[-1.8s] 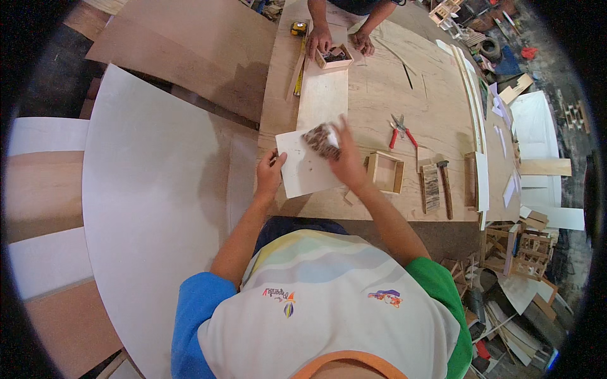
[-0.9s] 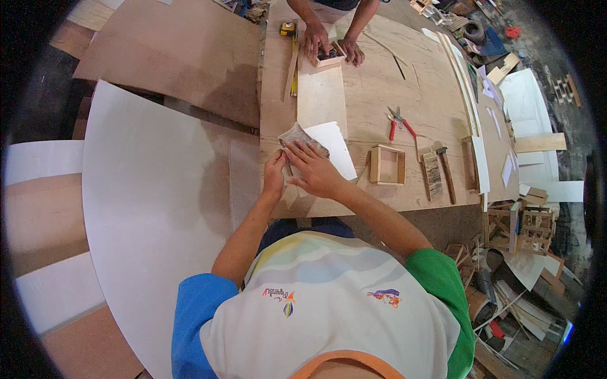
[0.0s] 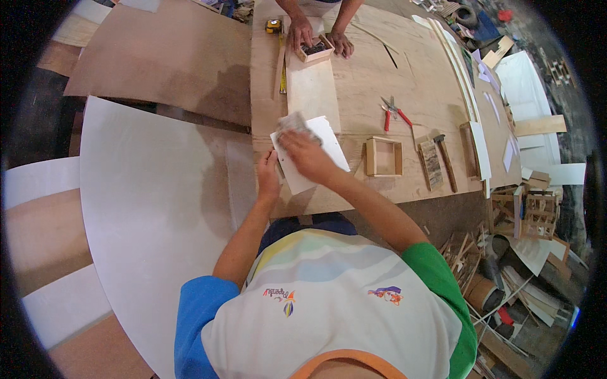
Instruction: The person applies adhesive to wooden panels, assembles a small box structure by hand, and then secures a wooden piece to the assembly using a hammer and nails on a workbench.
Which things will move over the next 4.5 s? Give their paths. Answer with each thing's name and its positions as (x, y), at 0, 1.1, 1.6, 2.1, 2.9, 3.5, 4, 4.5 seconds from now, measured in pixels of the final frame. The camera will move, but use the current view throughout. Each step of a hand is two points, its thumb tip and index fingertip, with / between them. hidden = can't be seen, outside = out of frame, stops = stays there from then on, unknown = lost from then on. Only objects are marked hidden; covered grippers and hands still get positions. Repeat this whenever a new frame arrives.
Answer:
white-topped wooden panel assembly: (309, 156) (305, 169) (306, 169) (310, 171) (312, 175) (311, 176) (315, 179) (316, 179)
stained brown rag: (295, 129) (313, 170) (315, 187) (320, 210) (331, 220) (304, 136) (307, 182) (310, 227)
left hand: (274, 151)/(279, 147) (275, 155)/(281, 156) (275, 156)/(282, 156) (277, 162)/(283, 162) (281, 167)/(287, 167) (281, 170)/(285, 167) (285, 171)/(289, 169) (285, 170)/(289, 170)
right hand: (294, 154)/(285, 136) (322, 202)/(301, 188) (328, 213)/(310, 203) (327, 198)/(322, 186) (346, 214)/(335, 206) (328, 164)/(311, 154) (336, 180)/(320, 172) (321, 217)/(309, 210)

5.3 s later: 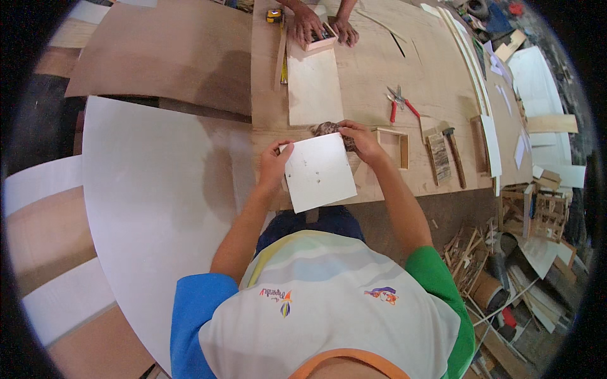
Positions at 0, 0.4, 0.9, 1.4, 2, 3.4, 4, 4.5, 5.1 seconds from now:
white-topped wooden panel assembly: (319, 172) (318, 175) (317, 169) (315, 166) (310, 167) (312, 136) (319, 127) (316, 163) (315, 155)
stained brown rag: (331, 131) (321, 127) (307, 123) (294, 118) (360, 171) (359, 165) (370, 161) (368, 180) (369, 181)
left hand: (292, 145)/(293, 142) (292, 146)/(285, 144) (290, 145)/(286, 144) (287, 145)/(287, 145) (263, 149)/(280, 150) (279, 159)/(276, 131) (294, 126)/(295, 128) (293, 150)/(294, 158) (291, 144)/(292, 149)
right hand: (342, 129)/(335, 126) (308, 146)/(310, 149) (298, 148)/(294, 150) (292, 109)/(287, 107) (345, 168)/(334, 133) (338, 150)/(335, 125) (348, 124)/(342, 130) (339, 149)/(338, 160) (341, 143)/(337, 146)

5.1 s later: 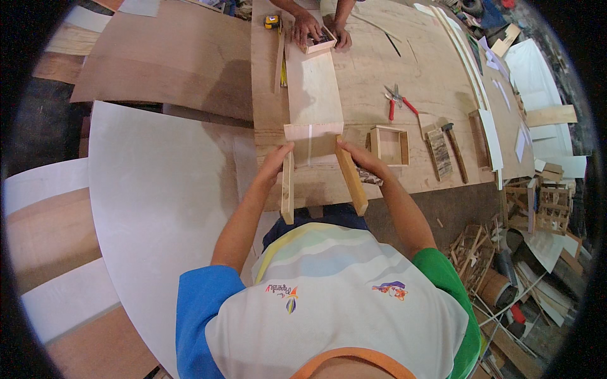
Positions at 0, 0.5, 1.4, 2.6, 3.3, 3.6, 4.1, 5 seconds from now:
white-topped wooden panel assembly: (316, 154) (319, 142) (316, 171) (312, 172) (312, 171) (314, 173) (313, 172) (315, 132)
stained brown rag: (370, 177) (364, 185) (354, 196) (339, 212) (339, 225) (351, 217) (348, 192) (357, 167)
left hand: (292, 144)/(293, 149) (278, 141)/(283, 137) (297, 183)/(294, 178) (294, 187)/(290, 182) (305, 208)/(305, 194) (284, 193)/(284, 189) (291, 179)/(294, 179) (289, 138)/(285, 119)
right hand: (341, 141)/(337, 145) (354, 129)/(338, 141) (348, 170)/(341, 174) (331, 186)/(336, 186) (318, 200)/(309, 184) (342, 192)/(341, 194) (338, 166)/(330, 168) (346, 151)/(346, 117)

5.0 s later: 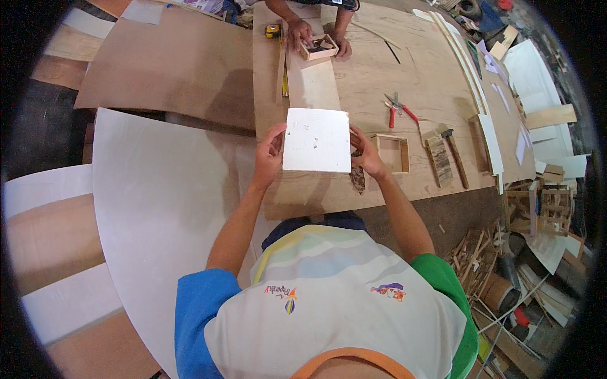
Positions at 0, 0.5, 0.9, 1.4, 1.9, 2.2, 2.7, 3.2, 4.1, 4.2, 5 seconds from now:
stained brown rag: (358, 175) (347, 178) (348, 173) (353, 171) (359, 178) (365, 189) (359, 187) (360, 181) (368, 180) (369, 177) (360, 172)
left hand: (291, 147)/(287, 128) (280, 155)/(278, 140) (283, 146)/(277, 127) (295, 156)/(283, 135) (280, 160)/(276, 148) (292, 168)/(287, 155) (292, 171)/(289, 165) (289, 165)/(289, 168) (272, 161)/(280, 167) (271, 160)/(279, 166) (290, 161)/(279, 148)
right hand: (347, 159)/(347, 126) (338, 160)/(341, 131) (333, 152)/(340, 123) (340, 151)/(342, 126) (348, 154)/(350, 137) (358, 155)/(353, 151) (353, 159)/(352, 154) (350, 154)/(351, 155) (355, 152)/(354, 154) (357, 150)/(355, 151) (341, 160)/(333, 133)

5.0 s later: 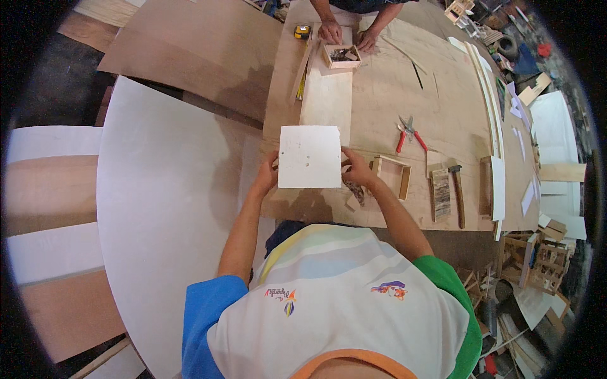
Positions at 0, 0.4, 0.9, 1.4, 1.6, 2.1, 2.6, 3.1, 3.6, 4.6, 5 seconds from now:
white-topped wooden panel assembly: (310, 157) (317, 139) (325, 165) (340, 172) (345, 180) (392, 203) (436, 225) (482, 251) (509, 247) (524, 252) (530, 250)
stained brown rag: (355, 190) (361, 184) (365, 202) (355, 231) (361, 239) (399, 265) (440, 295) (462, 300) (495, 289) (515, 290) (522, 281)
left hand: (289, 165)/(282, 150) (294, 160)/(289, 148) (304, 163)/(307, 173) (315, 179)/(315, 168) (323, 187)/(328, 176) (369, 205)/(374, 191) (427, 231)/(430, 219) (468, 247)/(464, 249) (502, 243)/(498, 241) (524, 244)/(522, 238) (532, 240)/(533, 236)
right hand: (339, 175)/(338, 146) (344, 166)/(344, 145) (353, 171)/(348, 180) (355, 201)/(362, 192) (365, 211)/(373, 194) (410, 238)/(419, 220) (455, 275)/(459, 263) (480, 282)/(483, 276) (506, 274)/(508, 270) (520, 276)/(526, 269) (527, 269)/(532, 264)

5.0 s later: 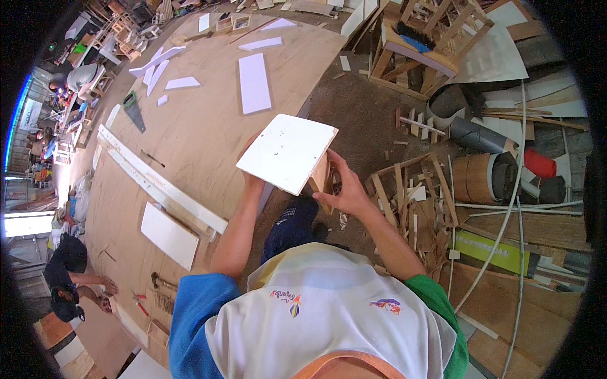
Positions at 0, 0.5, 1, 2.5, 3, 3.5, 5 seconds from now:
white-topped wooden panel assembly: (288, 155) (282, 88) (225, 97) (216, 136) (217, 135) (216, 136) (224, 141)
stained brown rag: (341, 216) (338, 125) (278, 84) (254, 103) (254, 100) (253, 93) (192, 141)
left hand: (267, 144)/(264, 134) (262, 84)/(257, 78) (206, 107)/(198, 105) (219, 160)/(197, 160) (225, 162)/(201, 161) (221, 162)/(200, 163) (222, 162)/(207, 163)
right hand: (316, 195)/(331, 151) (309, 110)/(316, 75) (260, 93)/(243, 71) (236, 117)/(208, 114) (233, 119)/(207, 118) (235, 109)/(209, 114) (207, 137)/(199, 145)

